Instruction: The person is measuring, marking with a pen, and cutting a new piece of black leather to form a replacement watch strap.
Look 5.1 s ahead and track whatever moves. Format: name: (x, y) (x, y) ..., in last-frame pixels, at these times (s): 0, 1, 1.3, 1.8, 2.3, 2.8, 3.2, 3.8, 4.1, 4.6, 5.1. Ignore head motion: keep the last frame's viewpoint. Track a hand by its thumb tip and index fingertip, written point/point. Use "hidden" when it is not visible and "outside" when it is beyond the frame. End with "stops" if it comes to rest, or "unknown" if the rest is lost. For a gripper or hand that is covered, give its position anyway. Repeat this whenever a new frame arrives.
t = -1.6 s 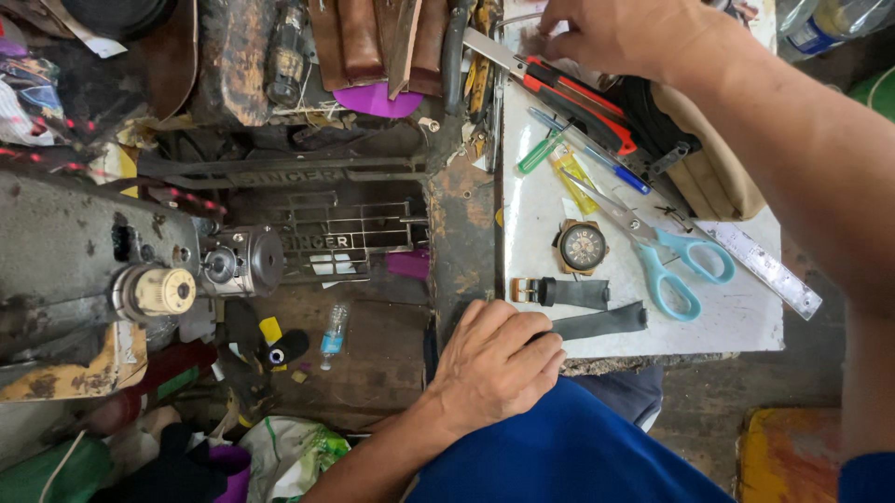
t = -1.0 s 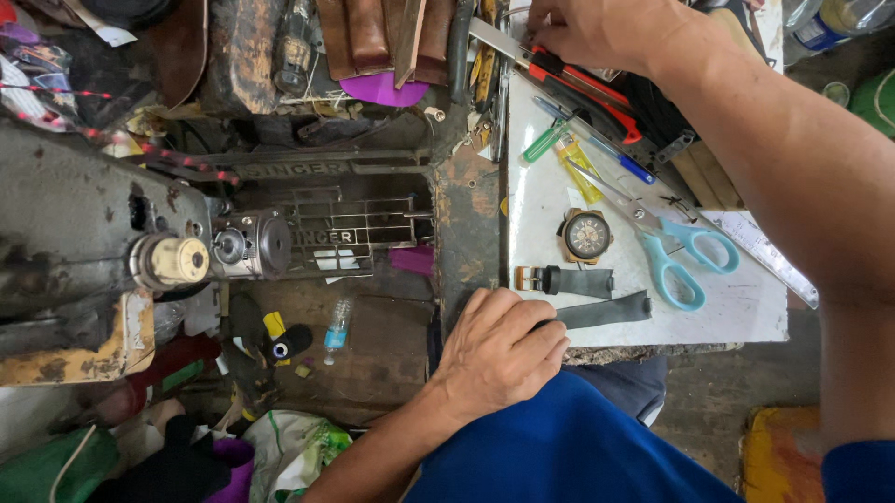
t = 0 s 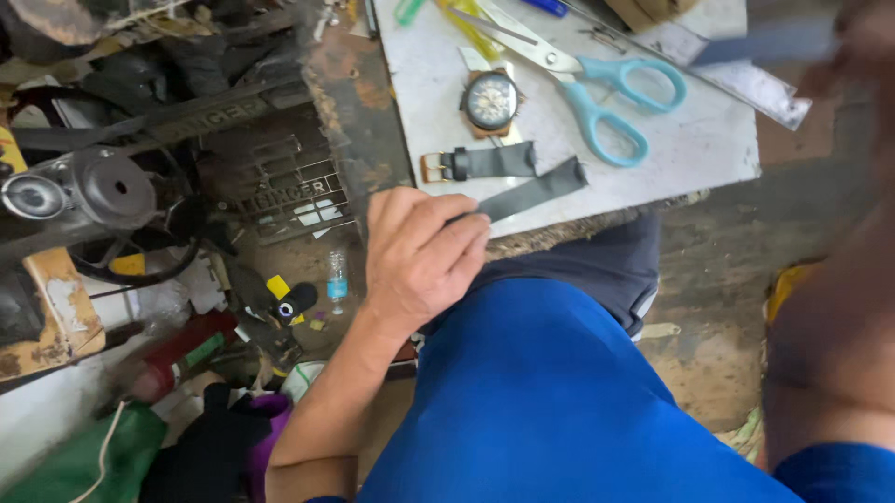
flat silver cutter blade with a hole: (766, 45) (632, 200) (574, 222) (555, 193) (558, 196) (553, 196) stops
long black leather watch strap: (517, 200) (541, 191) (535, 194) (534, 197) (535, 197) (532, 199) (521, 198) (517, 200) (539, 204) stops
left hand: (489, 223)/(486, 224) (543, 213)/(544, 209) (531, 217)/(540, 216) (538, 211)/(553, 202) (539, 207)/(554, 197) (538, 210)/(547, 202) (532, 219)/(531, 222) (516, 228)/(518, 222) (553, 214)/(559, 205) stops
right hand: (893, 133)/(844, 71) (650, 236)/(661, 209) (594, 260)/(600, 237) (575, 219)/(579, 217) (560, 243)/(583, 214) (565, 229)/(577, 216) (568, 225)/(576, 212) stops

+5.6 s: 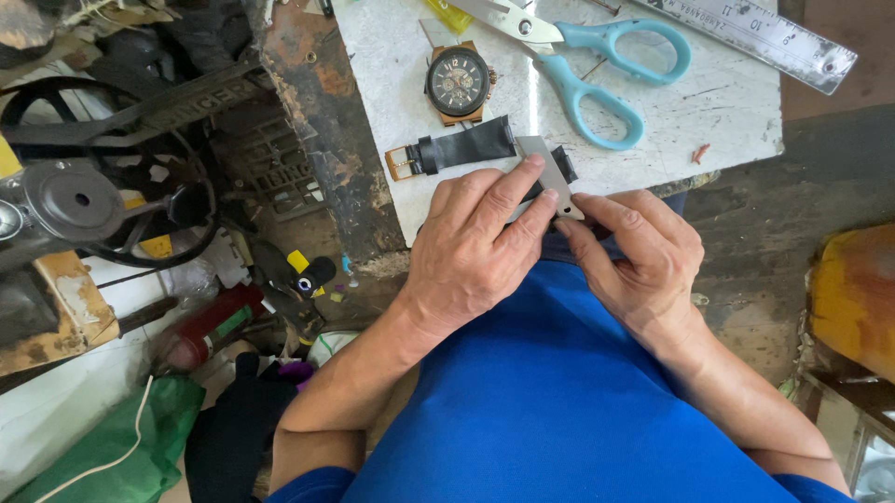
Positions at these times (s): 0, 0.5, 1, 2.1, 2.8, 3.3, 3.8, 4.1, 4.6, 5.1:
flat silver cutter blade with a hole: (552, 177) (552, 176) (553, 177) (553, 176) (574, 156) (556, 189) stops
long black leather watch strap: (531, 191) (532, 190) (532, 191) (533, 190) (523, 200) (476, 212) (405, 264) (426, 216) (431, 207) (460, 196)
round black and rose-gold watch face: (457, 81) (457, 81) (457, 81) (457, 81) (457, 81) (457, 81) (457, 81) (443, 81) (462, 86) (502, 126)
left hand: (541, 204)/(551, 193) (540, 205)/(551, 193) (540, 204)/(551, 194) (539, 205)/(551, 192) (522, 208)/(534, 207) (479, 215)/(488, 212) (422, 271)/(433, 237) (438, 233)/(448, 201) (439, 226)/(454, 200) (468, 216)/(488, 184)
right hand: (563, 215)/(580, 200) (562, 215)/(581, 200) (562, 215)/(581, 199) (562, 213)/(582, 199) (595, 189)/(612, 176) (602, 171)/(613, 160) (453, 119)/(480, 48) (459, 113)/(443, 27) (455, 109)/(484, 53) (508, 128)/(516, 77)

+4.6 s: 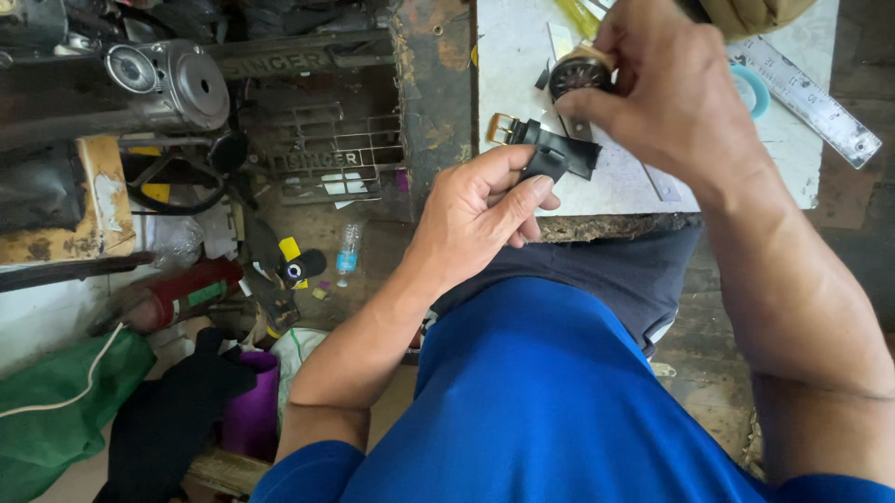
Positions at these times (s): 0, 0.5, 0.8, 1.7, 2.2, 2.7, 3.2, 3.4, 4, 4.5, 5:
flat silver cutter blade with a hole: (657, 179) (657, 179) (657, 179) (657, 179) (657, 179) (657, 179) (657, 179) (657, 179) (657, 179) (657, 179) (666, 162)
long black leather watch strap: (538, 170) (572, 163) (574, 162) (579, 166) (576, 164) (582, 162) (578, 182) (582, 207) (605, 178) (610, 176) (600, 168)
round black and rose-gold watch face: (579, 81) (630, 108) (631, 112) (629, 121) (625, 123) (623, 122) (590, 34) (536, 49) stops
blue ballpoint pen: hidden hidden hidden hidden hidden hidden hidden hidden (633, 2) outside outside
left hand: (547, 186)/(557, 172) (581, 180)/(597, 161) (581, 179)/(597, 160) (584, 180)/(599, 167) (583, 176)/(591, 168) (583, 168)/(589, 173) (586, 199)/(592, 194) (586, 211)/(608, 174) (597, 187)/(606, 187) (599, 181)/(608, 186) (583, 171)/(595, 181)
right hand: (563, 101)/(610, 56) (640, 109)/(650, 72) (638, 113)/(653, 77) (632, 123)/(652, 86) (627, 127)/(652, 91) (624, 124)/(650, 87) (589, 35)/(619, 61) (546, 35)/(556, 34) (614, 12)/(614, 1) (811, 71)/(820, 62) (660, 206)/(675, 184)

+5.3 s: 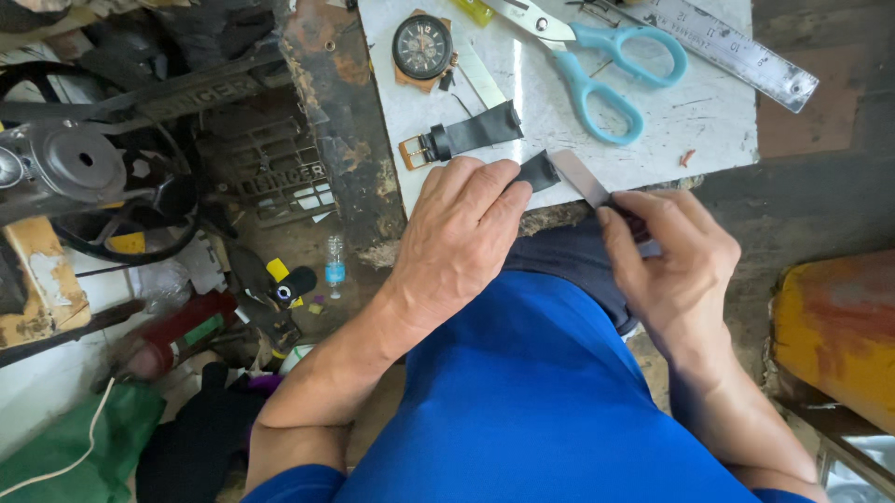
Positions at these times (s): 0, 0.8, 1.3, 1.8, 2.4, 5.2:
flat silver cutter blade with a hole: (582, 182) (531, 170) (542, 162) (555, 161) (560, 159) (554, 168)
long black leather watch strap: (527, 177) (521, 185) (519, 185) (523, 183) (526, 182) (514, 195)
left hand: (509, 181)/(521, 191) (534, 191)/(537, 192) (540, 189)/(539, 183) (542, 192)/(544, 179) (543, 191)/(546, 178) (526, 187)/(544, 184)
right hand: (604, 208)/(615, 199) (564, 215)/(566, 207) (548, 218)/(566, 201) (551, 217)/(569, 203) (552, 216)/(570, 204) (764, 236)/(785, 263)

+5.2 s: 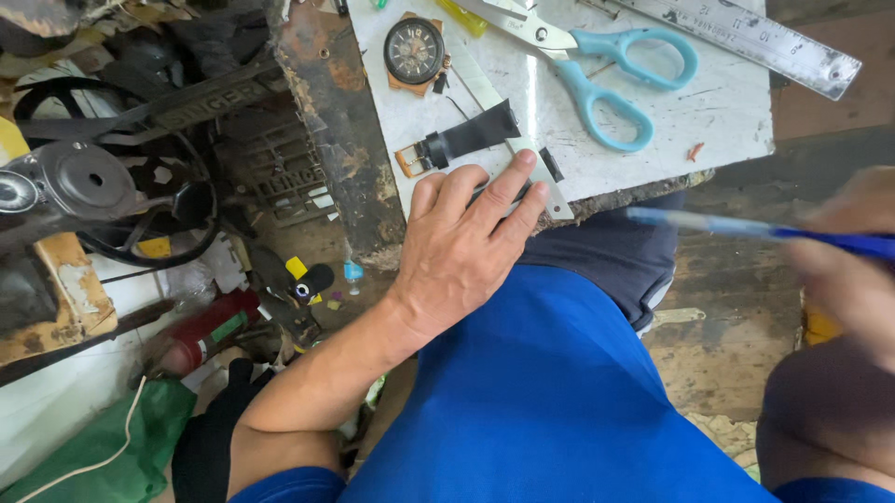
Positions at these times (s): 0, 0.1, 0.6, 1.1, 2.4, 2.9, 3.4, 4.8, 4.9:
flat silver cutter blade with a hole: (543, 179) (544, 178) (542, 177) (535, 175) (535, 176) (534, 175) (535, 180) (659, 144) (656, 144)
long black leather watch strap: (512, 200) (515, 198) (514, 199) (511, 198) (514, 200) (514, 199) (509, 203) (505, 180) (497, 166)
blue ballpoint pen: (769, 231) (741, 210) (735, 181) (668, 174) (656, 164) (670, 164) (660, 163) (762, 169) (760, 169)
left hand: (525, 191)/(542, 188) (525, 193)/(546, 188) (533, 196)/(545, 188) (521, 197)/(535, 186) (516, 198)/(534, 184) (518, 193)/(534, 184) (520, 198)/(535, 188) (490, 188)/(494, 199) (480, 178)/(483, 194)
right hand: (782, 232)/(806, 259) (741, 229)/(749, 212) (633, 183)/(638, 174) (577, 166)/(589, 155) (566, 159)/(579, 153) (578, 154)/(581, 158) (572, 158)/(584, 161) (666, 196)/(674, 211) (667, 195)/(671, 209)

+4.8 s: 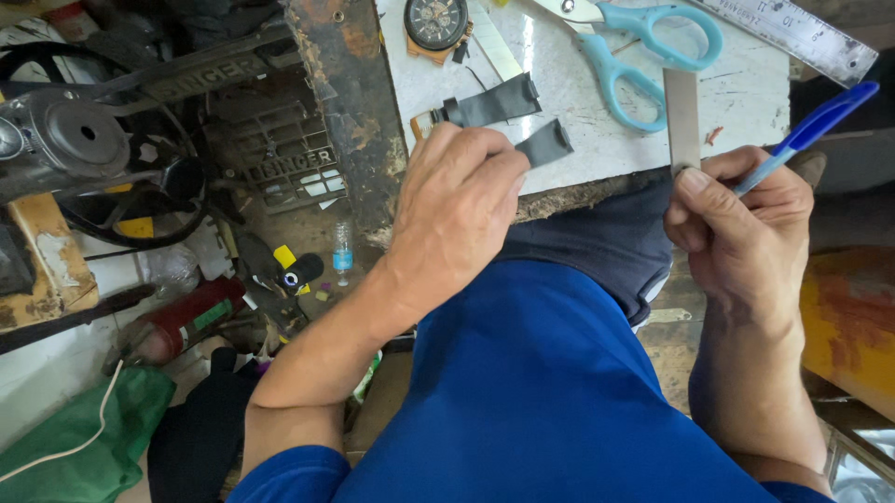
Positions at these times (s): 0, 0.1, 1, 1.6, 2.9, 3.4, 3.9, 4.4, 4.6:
flat silver cutter blade with a hole: (682, 123) (680, 123) (692, 139) (575, 168) (577, 160) stops
long black leather watch strap: (529, 151) (522, 135) (477, 124) stops
short black watch strap with gold buckle: (475, 109) (475, 109) (548, 168) (549, 164) stops
blue ballpoint pen: (787, 149) (785, 150) (802, 174) (661, 205) (657, 205) (658, 206) (658, 203) (660, 202) (736, 207)
left hand: (511, 160)/(515, 171) (503, 148)/(506, 164) (536, 183)/(537, 175) (562, 169)/(569, 170) (564, 177)/(578, 166) (562, 176)/(577, 163) (561, 177)/(577, 164) (559, 176)/(576, 162) (553, 167)/(574, 161)
right hand: (687, 177)/(693, 193) (687, 176)/(690, 191) (709, 191)/(702, 204) (601, 209)/(599, 222) (595, 205)/(594, 228) (595, 204)/(594, 226) (594, 203)/(594, 227) (596, 204)/(595, 227) (669, 191)/(643, 207)

